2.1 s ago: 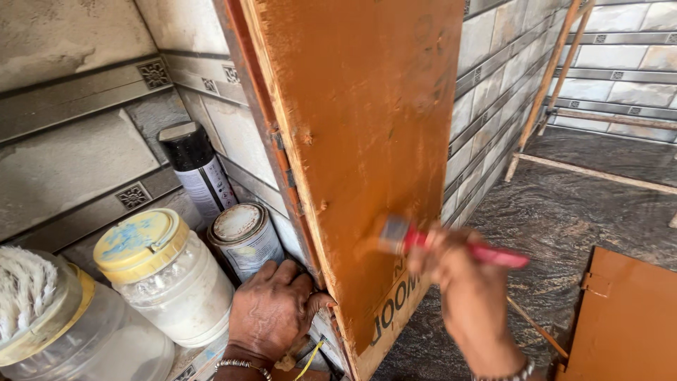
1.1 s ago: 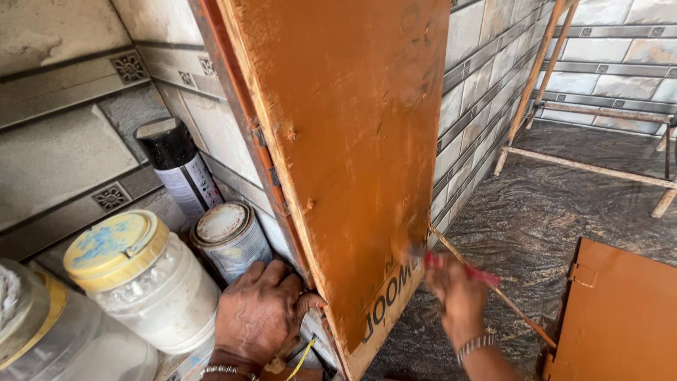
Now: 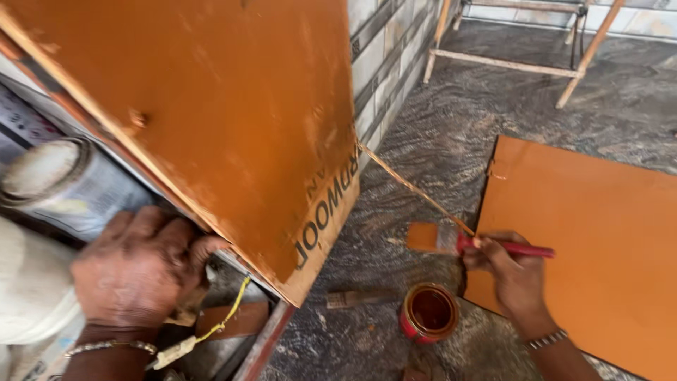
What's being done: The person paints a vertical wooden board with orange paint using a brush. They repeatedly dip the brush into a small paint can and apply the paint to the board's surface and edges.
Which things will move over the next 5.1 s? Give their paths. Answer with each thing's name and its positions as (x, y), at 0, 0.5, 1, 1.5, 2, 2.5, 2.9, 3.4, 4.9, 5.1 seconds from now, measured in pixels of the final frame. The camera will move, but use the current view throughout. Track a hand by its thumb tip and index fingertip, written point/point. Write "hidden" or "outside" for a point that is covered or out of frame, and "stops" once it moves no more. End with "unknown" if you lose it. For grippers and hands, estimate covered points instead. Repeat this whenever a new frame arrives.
red-handled paintbrush: (473, 243) (463, 306) (455, 304) (453, 303) (460, 301) (452, 306) (455, 304) (489, 304) (463, 286) (414, 254)
left hand: (237, 264)/(210, 234) (221, 234)/(180, 238) (230, 235)/(184, 231) (228, 231)/(182, 231) (227, 231)/(180, 231) (226, 231)/(176, 232) (226, 231)/(177, 233) (222, 232)/(179, 234) (219, 233)/(184, 238) (219, 232)/(186, 234)
right hand: (487, 240)/(481, 238) (468, 299)/(465, 302) (455, 300)/(455, 301) (449, 299)/(449, 297) (470, 291)/(465, 293) (453, 303)/(449, 305) (457, 299)/(454, 298) (502, 301)/(499, 307) (483, 272)/(474, 269) (432, 249)/(426, 248)

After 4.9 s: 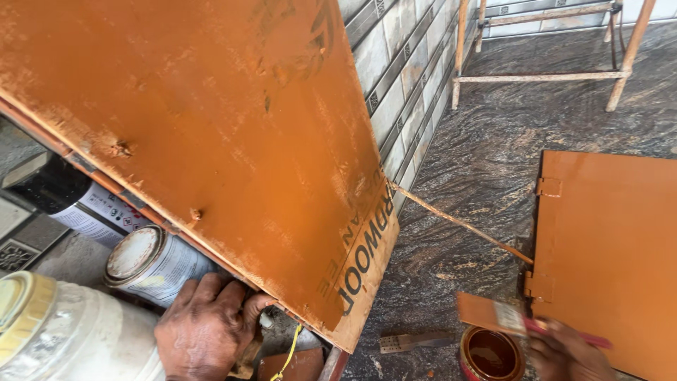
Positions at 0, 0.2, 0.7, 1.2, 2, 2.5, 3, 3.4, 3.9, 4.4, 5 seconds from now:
red-handled paintbrush: (529, 325) (465, 292) (413, 245) (408, 194) (410, 236) (401, 182) (399, 111) (418, 201) (414, 194) (406, 196) (393, 217)
left hand: (269, 289)/(241, 297) (270, 289)/(242, 293) (269, 288)/(243, 292) (271, 291)/(245, 289) (271, 292)/(245, 290) (272, 292)/(247, 287) (273, 292)/(251, 279) (273, 288)/(252, 274) (268, 287)/(253, 272) (272, 289)/(246, 292) (273, 292)/(246, 297)
right hand: (548, 308)/(538, 305) (483, 286)/(477, 286) (427, 245)/(419, 246) (424, 202)/(418, 200) (416, 230)/(411, 232) (418, 177)/(411, 179) (414, 117)/(410, 115) (419, 196)/(417, 197) (418, 185)/(415, 186) (416, 201)/(412, 205) (406, 217)/(400, 216)

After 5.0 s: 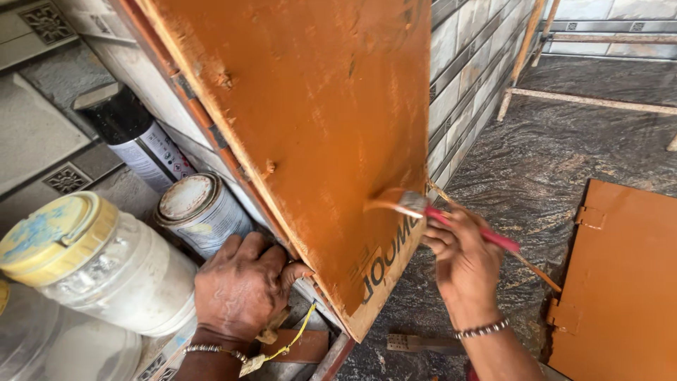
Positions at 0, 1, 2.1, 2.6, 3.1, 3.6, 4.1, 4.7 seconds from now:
red-handled paintbrush: (438, 215) (414, 319) (414, 302) (387, 303) (391, 331) (576, 328) (672, 355) outside
dirty brown rag: (273, 326) (272, 327) (272, 330) (272, 330) (271, 332) (268, 330) (318, 339) (405, 350)
left hand: (308, 265)/(279, 265) (309, 265)/(279, 265) (309, 266)/(280, 264) (310, 265)/(280, 263) (312, 268)/(279, 264) (308, 264)/(270, 261) (332, 322)/(294, 340) (417, 366)/(424, 323)
right hand: (452, 218)/(447, 215) (412, 304)/(406, 306) (419, 304)/(418, 306) (384, 296)/(378, 297) (392, 323)/(387, 315) (598, 337)/(587, 324) outside outside

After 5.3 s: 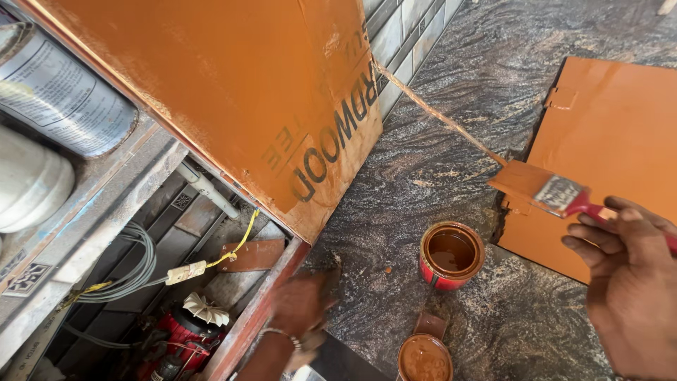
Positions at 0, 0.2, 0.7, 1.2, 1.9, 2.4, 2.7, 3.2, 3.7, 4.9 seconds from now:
red-handled paintbrush: (584, 206) (576, 207) (593, 207) (599, 210) (562, 205) (574, 207) (602, 203) (600, 205) (579, 204) (507, 229)
dirty brown rag: (319, 289) (367, 274) (389, 275) (385, 288) (350, 305) (380, 315) (410, 289) (425, 277) (338, 302) (328, 295)
left hand: (335, 301)/(327, 279) (383, 242)/(366, 230) (390, 294)/(392, 274) (395, 305)/(395, 270) (367, 315)/(361, 294) (384, 318)/(398, 286) (424, 305)/(437, 278) (437, 290)/(459, 266) (352, 299)/(345, 260) (369, 332)/(340, 296)
right hand: (631, 219)/(614, 210) (619, 218)/(602, 211) (641, 221)/(623, 215) (643, 221)/(623, 213) (604, 210)/(585, 204) (602, 203)/(590, 197) (628, 201)/(618, 199) (620, 203)/(615, 198) (594, 210)/(592, 201) (508, 224)/(509, 221)

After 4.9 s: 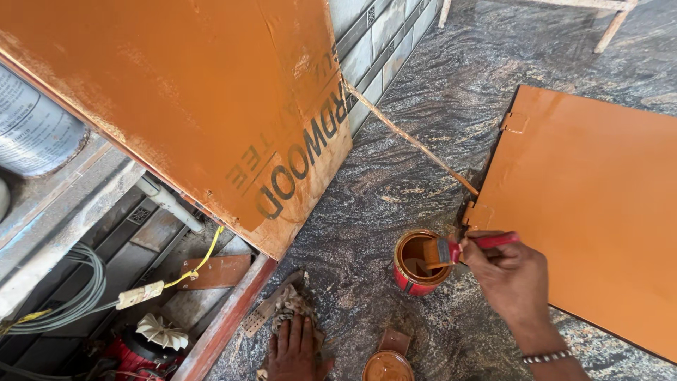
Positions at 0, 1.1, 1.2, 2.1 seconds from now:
red-handled paintbrush: (465, 249) (445, 248) (453, 246) (486, 248)
left hand: (335, 351)/(306, 314) (314, 342)/(312, 311) (312, 341)/(312, 310) (319, 344)/(315, 311)
right hand: (466, 244)/(467, 241) (444, 247)/(445, 246) (453, 243)/(454, 240) (498, 247)/(498, 256)

